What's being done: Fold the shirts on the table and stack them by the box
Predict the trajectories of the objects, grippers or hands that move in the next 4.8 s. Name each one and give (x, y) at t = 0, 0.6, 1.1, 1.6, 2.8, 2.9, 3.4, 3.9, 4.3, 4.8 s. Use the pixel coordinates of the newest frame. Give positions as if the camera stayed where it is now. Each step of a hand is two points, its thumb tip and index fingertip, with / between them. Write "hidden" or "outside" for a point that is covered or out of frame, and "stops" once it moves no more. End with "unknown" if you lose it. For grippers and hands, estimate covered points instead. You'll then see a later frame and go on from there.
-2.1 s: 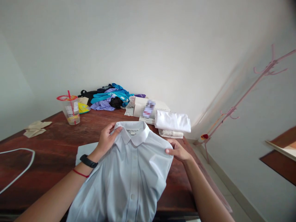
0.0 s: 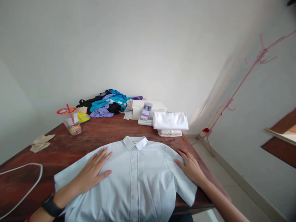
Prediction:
pale blue short-sleeved button-up shirt: (132, 190) (132, 186) (132, 186) (132, 186) (129, 191) (128, 188) (129, 182) (129, 181) (130, 181) (128, 171)
left hand: (109, 171)/(112, 153) (104, 175)/(108, 158) (103, 170)/(105, 161) (102, 169)/(104, 162) (129, 140)/(129, 137) (129, 139)/(128, 136) (129, 135)/(129, 135) (128, 134)/(127, 131) (128, 137)/(127, 139) (125, 129)/(123, 129)
right hand: (176, 159)/(176, 150) (179, 157)/(178, 151) (190, 152)/(188, 155) (190, 153)/(188, 155) (141, 143)/(142, 144) (140, 143)/(141, 140) (144, 144)/(142, 142) (143, 137)/(141, 137) (144, 134)/(144, 135) (142, 129)/(139, 128)

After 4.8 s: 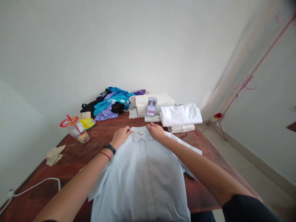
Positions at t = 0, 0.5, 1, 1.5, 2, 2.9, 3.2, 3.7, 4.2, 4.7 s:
pale blue short-sleeved button-up shirt: (142, 174) (142, 176) (142, 176) (142, 176) (140, 173) (140, 181) (142, 179) (143, 179) (143, 178) (141, 176)
left hand: (132, 131)/(130, 131) (143, 140)/(143, 132) (143, 140)/(143, 133) (142, 136)/(141, 128) (171, 178)/(167, 159) (170, 201)/(167, 179) (170, 200)/(167, 179) (175, 211)/(167, 180) (174, 208)/(168, 182) (152, 201)/(148, 175)
right hand: (150, 129)/(147, 128) (145, 136)/(143, 128) (143, 138)/(142, 130) (165, 155)/(162, 144) (192, 149)/(193, 149) (180, 172)/(182, 176) (181, 163)/(186, 167) (188, 166)/(191, 165) (192, 187)/(188, 178) (172, 170)/(172, 158)

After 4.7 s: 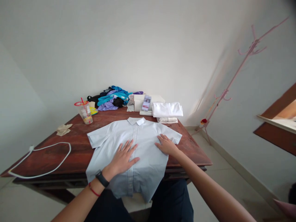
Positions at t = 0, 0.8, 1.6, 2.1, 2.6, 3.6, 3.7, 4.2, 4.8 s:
left hand: (138, 159)/(138, 145) (126, 131)/(125, 126) (126, 132)/(125, 126) (128, 132)/(124, 127) (167, 153)/(166, 140) (165, 174)/(175, 161) (166, 171)/(173, 160) (163, 153)/(165, 147) (162, 143)/(165, 141)
right hand: (156, 144)/(157, 138) (147, 129)/(150, 125) unknown

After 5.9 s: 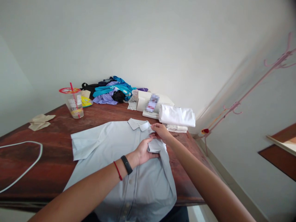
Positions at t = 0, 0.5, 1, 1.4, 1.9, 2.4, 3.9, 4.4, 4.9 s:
pale blue short-sleeved button-up shirt: (128, 163) (128, 163) (127, 164) (125, 171) (121, 171) (117, 170) (120, 163) (114, 157) (121, 157)
left hand: (154, 137)/(159, 137) (161, 151)/(156, 129) (169, 166)/(166, 147) (184, 194)/(182, 172) (185, 209)/(177, 203) (151, 199)/(146, 201) (123, 148)/(124, 137) (122, 136)/(122, 129) (147, 147)/(144, 140)
right hand: (151, 127)/(152, 127) (163, 154)/(163, 142) (173, 163)/(171, 149) (168, 145)/(168, 150) (154, 138)/(156, 138) (142, 135)/(146, 136) (134, 124)/(135, 126) (140, 131)/(141, 128) (158, 171)/(156, 157)

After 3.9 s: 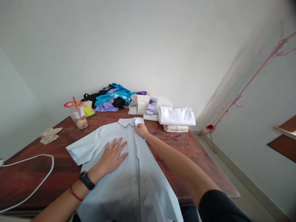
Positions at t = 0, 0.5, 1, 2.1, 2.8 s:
pale blue short-sleeved button-up shirt: (125, 168) (119, 162) (127, 163) (137, 169) (136, 165)
left hand: (126, 153)/(126, 143) (125, 142)/(124, 134) (147, 150)/(145, 144) (152, 158)/(151, 148) (157, 142)/(155, 135)
right hand: (136, 128)/(136, 130) (141, 135)/(142, 132) (161, 172)/(157, 159) (182, 180)/(191, 189) (202, 215)/(189, 185)

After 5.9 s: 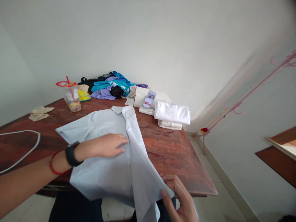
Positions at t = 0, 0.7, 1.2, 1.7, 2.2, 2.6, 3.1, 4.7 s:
pale blue short-sleeved button-up shirt: (118, 150) (116, 154) (115, 154) (113, 149) (113, 149) (113, 149) (113, 149) (127, 150)
left hand: (125, 148)/(129, 142) (127, 180)/(134, 157) (138, 133)/(141, 126) (133, 125)/(135, 118) (132, 119)/(134, 113) (131, 116)/(132, 110) (131, 116)/(132, 110) (100, 112)/(99, 106)
right hand: (163, 190)/(162, 195) (171, 194)/(175, 204) (135, 186)/(131, 164) (136, 211)/(126, 174) (126, 136)/(124, 127) (130, 164)/(123, 142) (139, 187)/(129, 178) (151, 149)/(146, 154)

